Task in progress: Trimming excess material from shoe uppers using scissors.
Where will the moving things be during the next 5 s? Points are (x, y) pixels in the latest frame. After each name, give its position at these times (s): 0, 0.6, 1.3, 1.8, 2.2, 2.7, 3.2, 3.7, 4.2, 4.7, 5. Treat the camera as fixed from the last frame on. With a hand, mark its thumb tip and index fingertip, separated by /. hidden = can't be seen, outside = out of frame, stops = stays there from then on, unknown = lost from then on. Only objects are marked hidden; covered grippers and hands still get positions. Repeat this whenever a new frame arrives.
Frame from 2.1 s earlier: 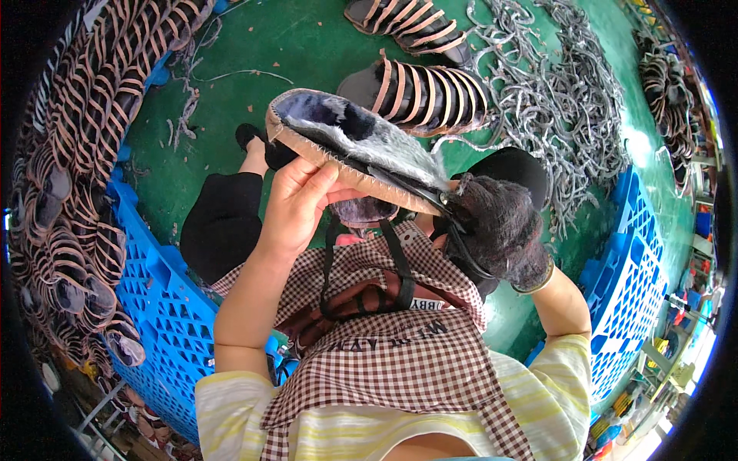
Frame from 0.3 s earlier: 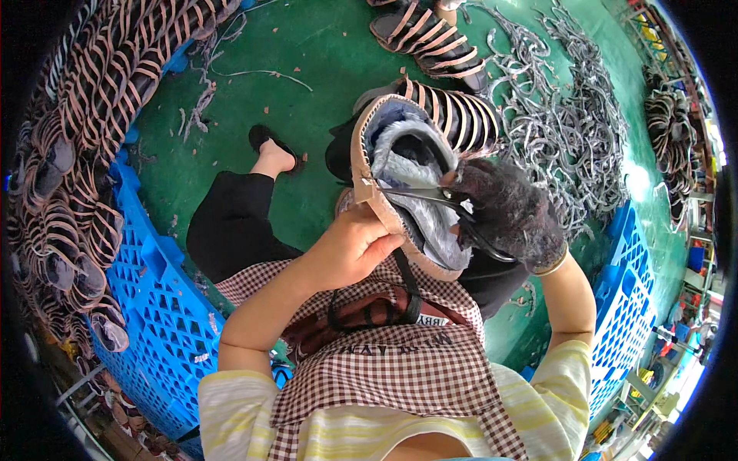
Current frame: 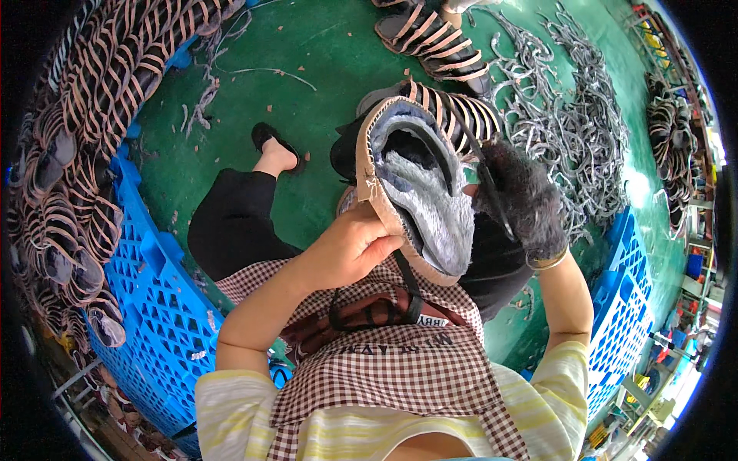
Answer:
black-handled scissors: (482, 164) (502, 132) (431, 153) (488, 111) (495, 115) (503, 112) (475, 126) (453, 144) (487, 196) (519, 197) (543, 182)
black fleece-lined shoe upper with tan trim: (409, 187) (418, 172) (400, 134) (345, 155) (349, 152) (369, 192) (367, 208) stops
black fleece-lined shoe upper with tan trim: (383, 97) (383, 97) (383, 97) (383, 97) (383, 97) (383, 97) (376, 99) (399, 141) (415, 154) (454, 185) (468, 214)
left hand: (398, 246)/(401, 239) (361, 235)/(367, 229) (347, 116)/(366, 116) (374, 155)/(359, 158) (362, 162)/(355, 165) (385, 213)/(376, 200) (364, 134)/(361, 126) (345, 210)/(361, 192) (416, 133)/(418, 107) (475, 157)/(475, 151) (483, 174)/(496, 159)
right hand: (469, 198)/(476, 159) (496, 134)/(488, 122) (431, 170)/(427, 147) (478, 126)/(473, 109) (477, 131)/(481, 104) (480, 124)/(489, 99) (464, 131)/(470, 108) (465, 164)/(467, 138) (502, 206)/(503, 169) (510, 212)/(534, 182) (532, 190)/(540, 172)

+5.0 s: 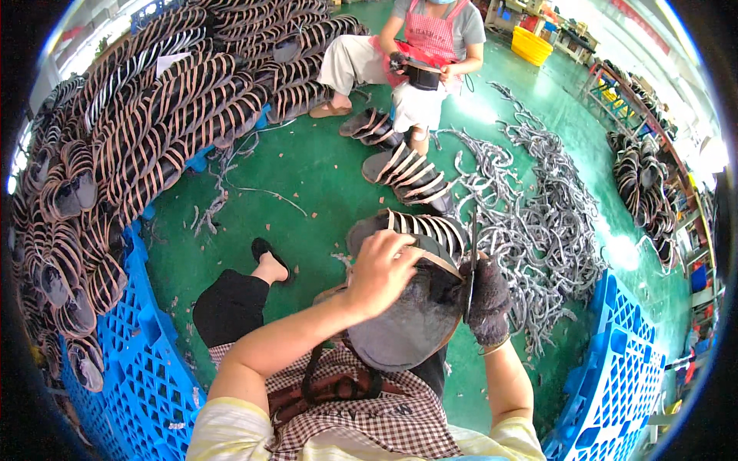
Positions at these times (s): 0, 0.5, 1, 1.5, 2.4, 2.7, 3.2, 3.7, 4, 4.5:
black-handled scissors: (472, 267) (468, 271) (474, 240) (448, 236) (406, 290) (385, 301) (384, 306) (380, 305) (377, 307) (379, 297)
black fleece-lined shoe upper with tan trim: (404, 300) (405, 305) (382, 279) (344, 227) (303, 247) (314, 258) (325, 261) (341, 268) (340, 275) (337, 256)
left hand: (413, 269)/(418, 255) (381, 284)/(380, 275) (343, 240)/(349, 230) (342, 278)/(348, 267) (283, 274)/(289, 259) (301, 281)/(311, 268) (337, 293)/(344, 292) (357, 306)/(357, 308) (312, 233)/(324, 242) (327, 260)/(342, 261)
right hand: (463, 276)/(468, 260) (457, 290)/(462, 264) (446, 258)/(456, 234) (418, 258)/(433, 233) (405, 310)/(412, 276) (397, 315)/(393, 283) (382, 325)/(391, 294) (373, 330)/(383, 295) (370, 324)/(382, 292) (378, 315)/(385, 286)

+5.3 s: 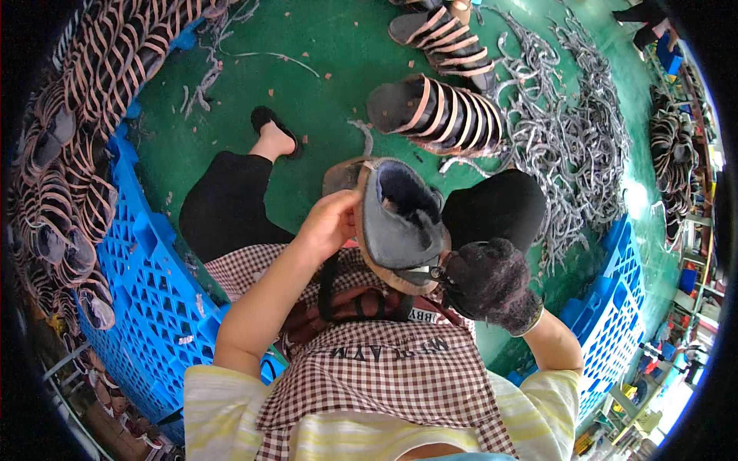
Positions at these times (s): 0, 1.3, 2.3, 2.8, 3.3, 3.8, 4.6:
black-handled scissors: (434, 273) (442, 215) (461, 178) (460, 163) (455, 117) (529, 147) (539, 144)
black fleece-lined shoe upper with tan trim: (399, 225) (371, 147) (407, 184) (398, 169) (403, 123) (356, 95) (352, 200)
black fleece-lined shoe upper with tan trim: (401, 106) (401, 106) (401, 106) (401, 106) (401, 106) (401, 106) (414, 85)
grey fleece offcut strip: (424, 219) hidden (411, 160) (416, 155) (416, 155) (493, 159) (487, 158)
left hand: (351, 191)/(366, 192) (374, 199)/(380, 186) (370, 243)/(383, 230) (371, 233)/(381, 222) (297, 112)/(324, 117) (354, 105)/(357, 104) (396, 126)/(398, 121)
right hand: (455, 287)/(455, 263) (433, 253)/(450, 206) (451, 232)/(455, 188) (459, 174)/(467, 142) (435, 149)/(449, 105) (522, 148)/(524, 134) (530, 143)/(536, 132)

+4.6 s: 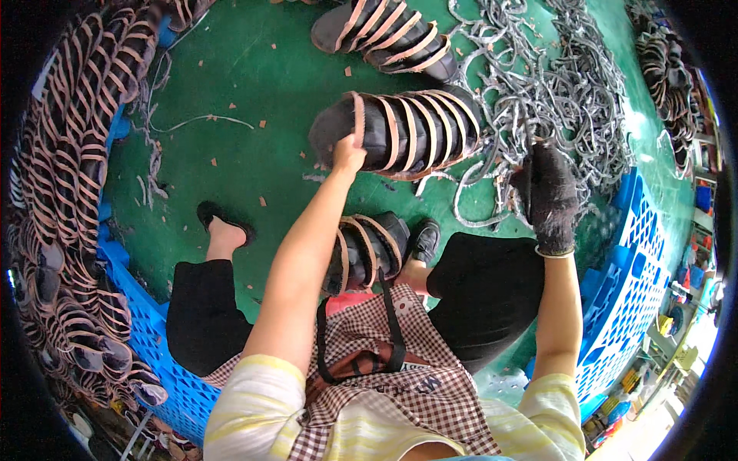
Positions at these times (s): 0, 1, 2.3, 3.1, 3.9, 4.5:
black-handled scissors: (530, 167) (447, 337) (521, 292) (539, 266) (484, 282) (415, 329)
black fleece-lined shoe upper with tan trim: (346, 131) outside (533, 452) (458, 435) outside hidden
left hand: (354, 153)/(355, 144) (320, 306)/(319, 252) (432, 336)/(461, 337) (342, 286)/(342, 286) (292, 364)/(286, 357) (247, 375)/(240, 363)
right hand: (518, 167)/(525, 150) (463, 340)/(468, 332) (514, 306)/(542, 287) (502, 306)/(515, 244) (436, 317)/(473, 262) (423, 343)/(432, 319)

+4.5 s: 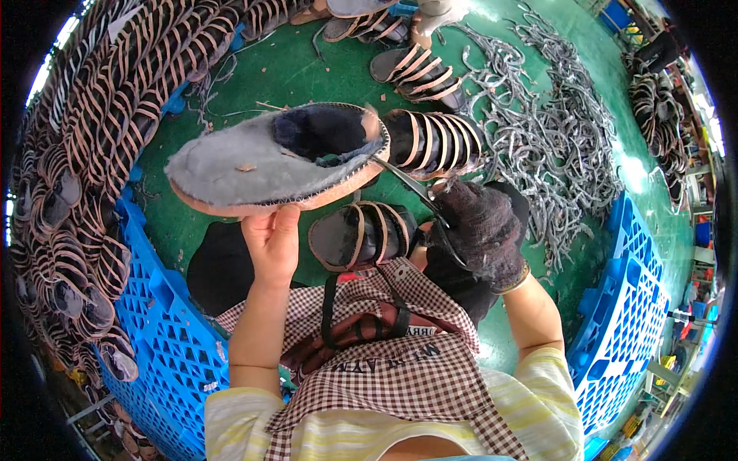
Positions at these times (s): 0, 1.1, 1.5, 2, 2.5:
black-handled scissors: (429, 202) (407, 217) (406, 216) (406, 229) (409, 230)
black fleece-lined shoe upper with tan trim: (283, 159) (337, 168) (356, 173) (360, 195) (349, 176)
left hand: (288, 212)/(290, 194) (355, 199)/(360, 209) (384, 221)/(378, 224) (329, 159)/(344, 168) (358, 203)/(366, 204)
right hand: (434, 225)/(441, 185) (413, 239)/(413, 195) (402, 238)/(408, 196) (403, 241)/(409, 212) (410, 242)/(411, 211)

